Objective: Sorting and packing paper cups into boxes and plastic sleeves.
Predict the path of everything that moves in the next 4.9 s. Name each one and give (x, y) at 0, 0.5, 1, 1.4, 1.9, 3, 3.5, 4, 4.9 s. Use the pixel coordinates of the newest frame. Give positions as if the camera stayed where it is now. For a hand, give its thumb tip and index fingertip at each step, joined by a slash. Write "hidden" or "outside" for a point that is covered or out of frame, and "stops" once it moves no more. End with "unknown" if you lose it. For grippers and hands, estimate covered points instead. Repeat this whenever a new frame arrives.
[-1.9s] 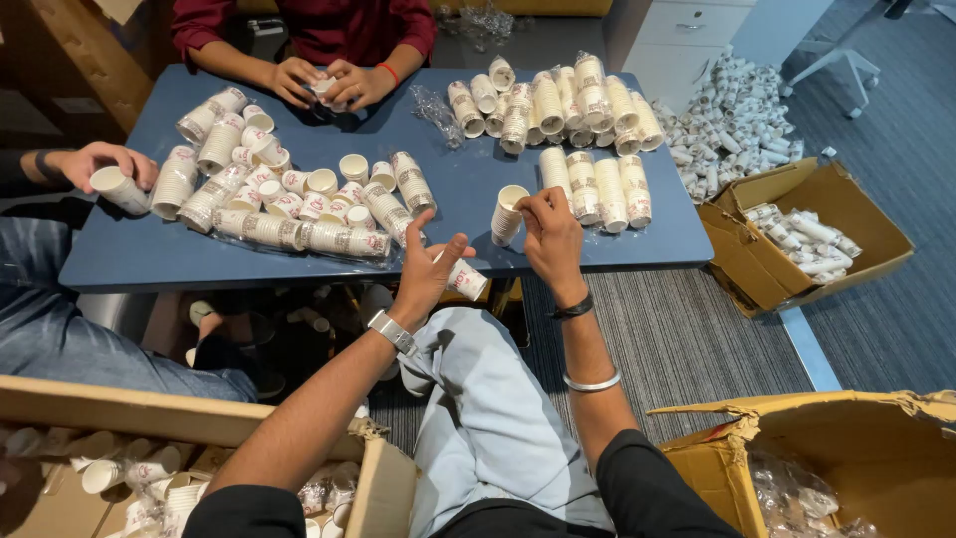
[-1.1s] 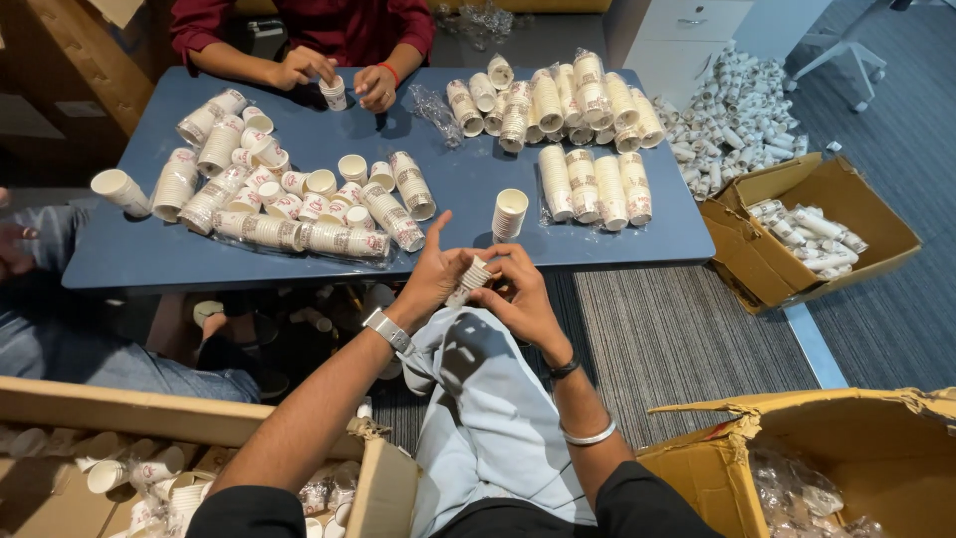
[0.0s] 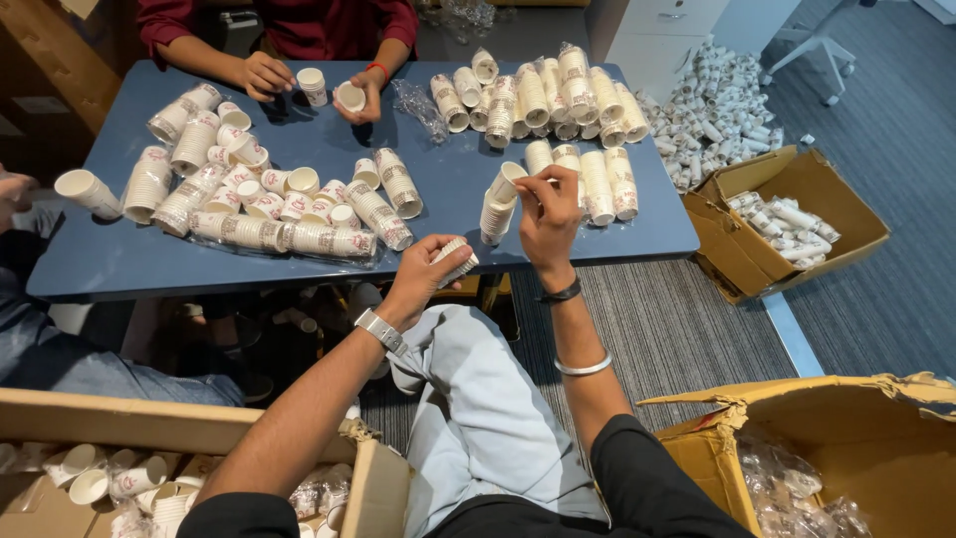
left hand: (466, 248)/(465, 245) (460, 242)/(471, 239) (460, 242)/(469, 239) (459, 243)/(467, 238) (454, 240)/(460, 235) stops
right hand: (520, 183)/(520, 179) (504, 218)/(500, 208) (505, 226)/(504, 221) (512, 207)/(511, 202) (470, 254)/(471, 249) (467, 255)/(466, 251) (521, 213)/(520, 202) (520, 205)/(514, 191) (524, 189)/(521, 182)

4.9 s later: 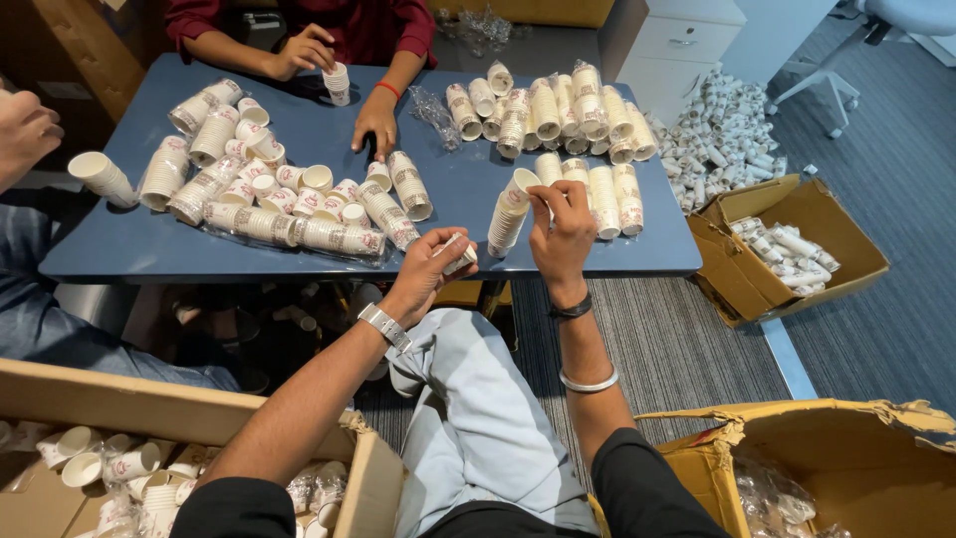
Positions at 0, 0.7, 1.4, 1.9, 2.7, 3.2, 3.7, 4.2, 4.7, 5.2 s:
tall stack of white paper cups: (506, 221) (506, 221) (506, 221) (506, 221) (495, 217) (510, 242) (501, 272) (441, 374) (421, 400) (422, 399)
left hand: (462, 240)/(466, 234) (459, 240)/(465, 235) (459, 238)/(463, 235) (450, 232)/(462, 226) (447, 231)/(464, 227) (462, 241)/(461, 225) (469, 261)/(451, 206) (278, 430)/(272, 422) outside/(290, 512) (274, 535)/outside
right hand: (534, 194)/(532, 188) (479, 253)/(480, 250) (515, 217)/(511, 205) (520, 214)/(519, 205) (513, 196)/(500, 187) (546, 227)/(510, 223) (532, 268)/(490, 239) (512, 341)/(476, 313) (490, 346)/(457, 319) (489, 345)/(458, 324)

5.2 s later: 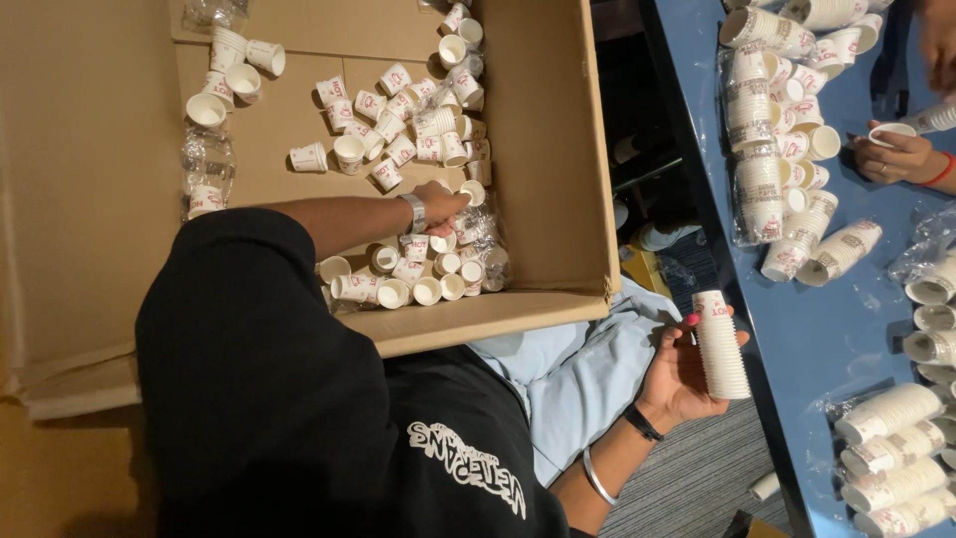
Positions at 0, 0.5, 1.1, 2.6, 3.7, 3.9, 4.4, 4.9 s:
tall stack of white paper cups: (720, 345) (721, 359) (750, 398) (846, 498) (864, 491) (851, 484) (852, 482) (847, 470)
clear plastic sleeve: (481, 232) (509, 192) (873, 348) (904, 400) (885, 400) (876, 396) (885, 414) (863, 411)
left hand: (467, 198)/(449, 223) (504, 160)/(486, 159) (950, 334)/outside (839, 438)/(913, 421) (832, 397)/(880, 400) (829, 391)/(862, 402) (842, 426)/(848, 419) (824, 442)/(831, 433)
right hand: (732, 380)/(743, 335) (732, 390)/(745, 346) (748, 435)/(758, 382) (808, 506)/(847, 481) (799, 506)/(848, 464) (794, 489)/(840, 458) (803, 502)/(852, 457) (794, 452)/(825, 460)

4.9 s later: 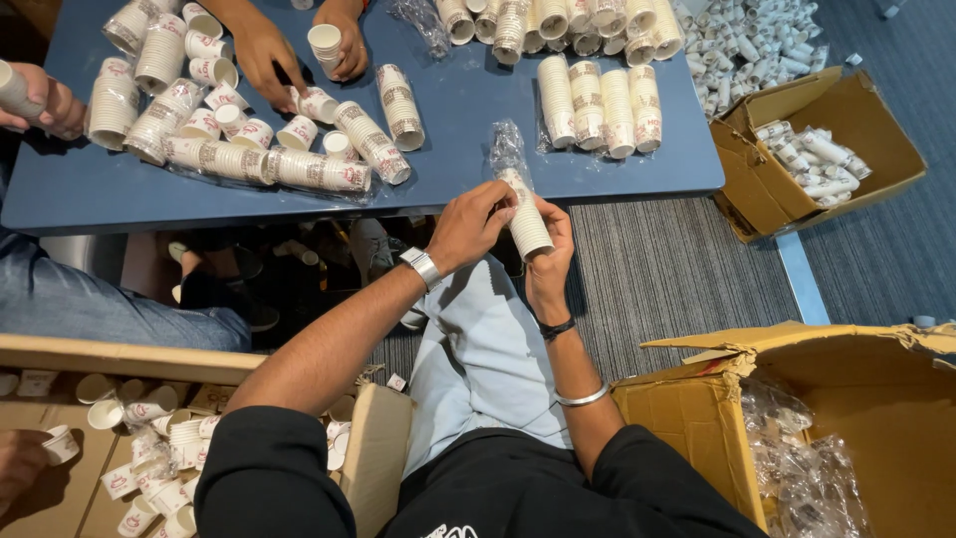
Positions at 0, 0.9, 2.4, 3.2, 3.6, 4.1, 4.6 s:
tall stack of white paper cups: (524, 214) (530, 173) (506, 179) (512, 207) (493, 200) (523, 116) (506, 133)
clear plastic sleeve: (509, 157) (530, 170) (514, 173) (512, 207) (493, 200) (523, 116) (506, 133)
left hand: (513, 211)/(507, 203) (534, 253)/(538, 241) (501, 218)/(496, 175) (513, 239)/(513, 156) (511, 210)/(477, 166) (483, 167)/(455, 130) (540, 185)/(510, 103)
right hand: (523, 229)/(536, 204) (545, 204)/(549, 203) (609, 200)/(608, 171) (510, 184)/(524, 182) (503, 218)/(538, 165) (509, 147)/(538, 119) (616, 125)/(667, 106)

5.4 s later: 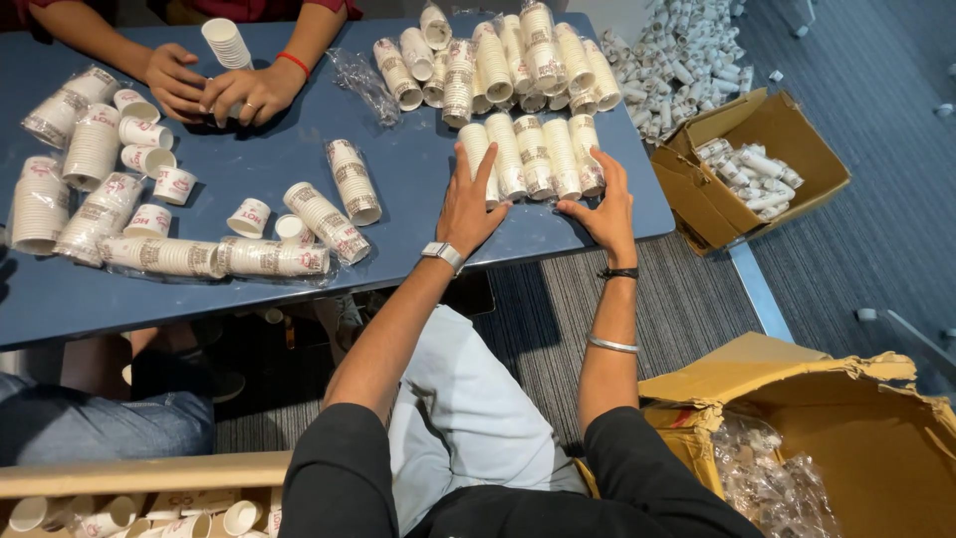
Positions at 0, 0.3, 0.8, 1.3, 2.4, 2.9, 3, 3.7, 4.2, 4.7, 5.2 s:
tall stack of white paper cups: (480, 161) (476, 164) (478, 158) (479, 182) stops
clear plastic sleeve: (480, 161) (476, 164) (478, 158) (479, 182) stops
left hand: (508, 207)/(492, 143) (514, 215)/(470, 139) (507, 204)/(471, 144) (505, 219)/(460, 147) outside outside outside outside outside outside outside
right hand: (555, 208)/(592, 151) (550, 209)/(595, 146) (548, 205)/(586, 154) (547, 212)/(598, 150) (406, 399)/(437, 355) (391, 403)/(406, 361) (391, 403)/(407, 360) (388, 408)/(396, 376) (390, 407)/(397, 377) (390, 413)/(395, 383) (392, 412)/(395, 387)

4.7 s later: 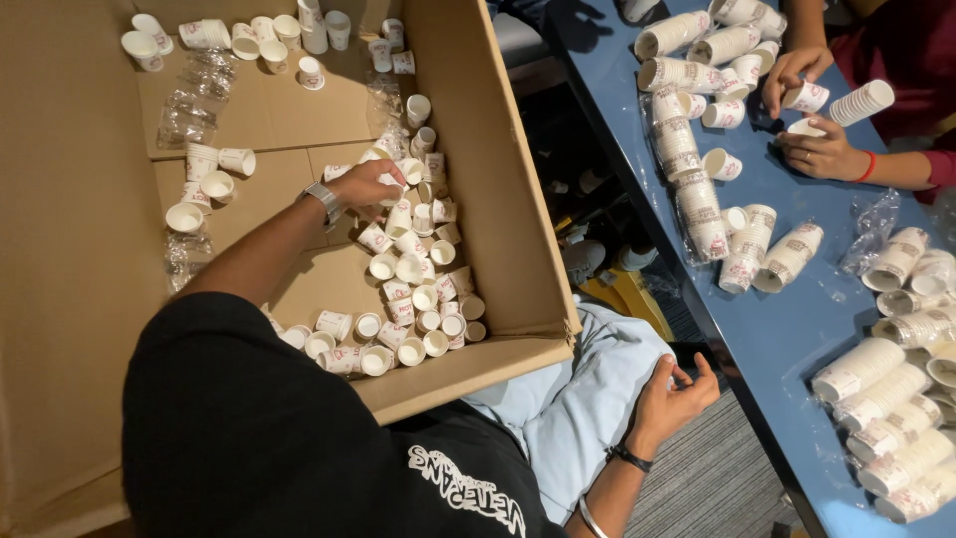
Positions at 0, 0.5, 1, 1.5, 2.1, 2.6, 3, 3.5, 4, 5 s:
short stack of paper cups: hidden hidden hidden hidden hidden (419, 202) (418, 183) (694, 217) (914, 383) (830, 394)
single paper cup with red print: hidden hidden hidden hidden hidden hidden (410, 209) (645, 264) (879, 442) (926, 455)
left hand: (396, 197)/(398, 188) (397, 242)/(409, 222) (396, 232)/(418, 199) (388, 216)/(420, 191) (410, 212)/(430, 185) (418, 218)/(429, 198) (410, 202)/(434, 184) (655, 270)/(709, 229) (858, 417)/(939, 399) (866, 401)/(836, 403)
right hand: (669, 358)/(699, 355) (671, 359)/(693, 357) (670, 359)/(690, 356) (670, 359)/(691, 356) (672, 359)/(686, 355) (675, 359)/(687, 357) (678, 363)/(689, 361) (701, 378)/(792, 380) (842, 428)/(928, 450) (845, 437)/(945, 481)

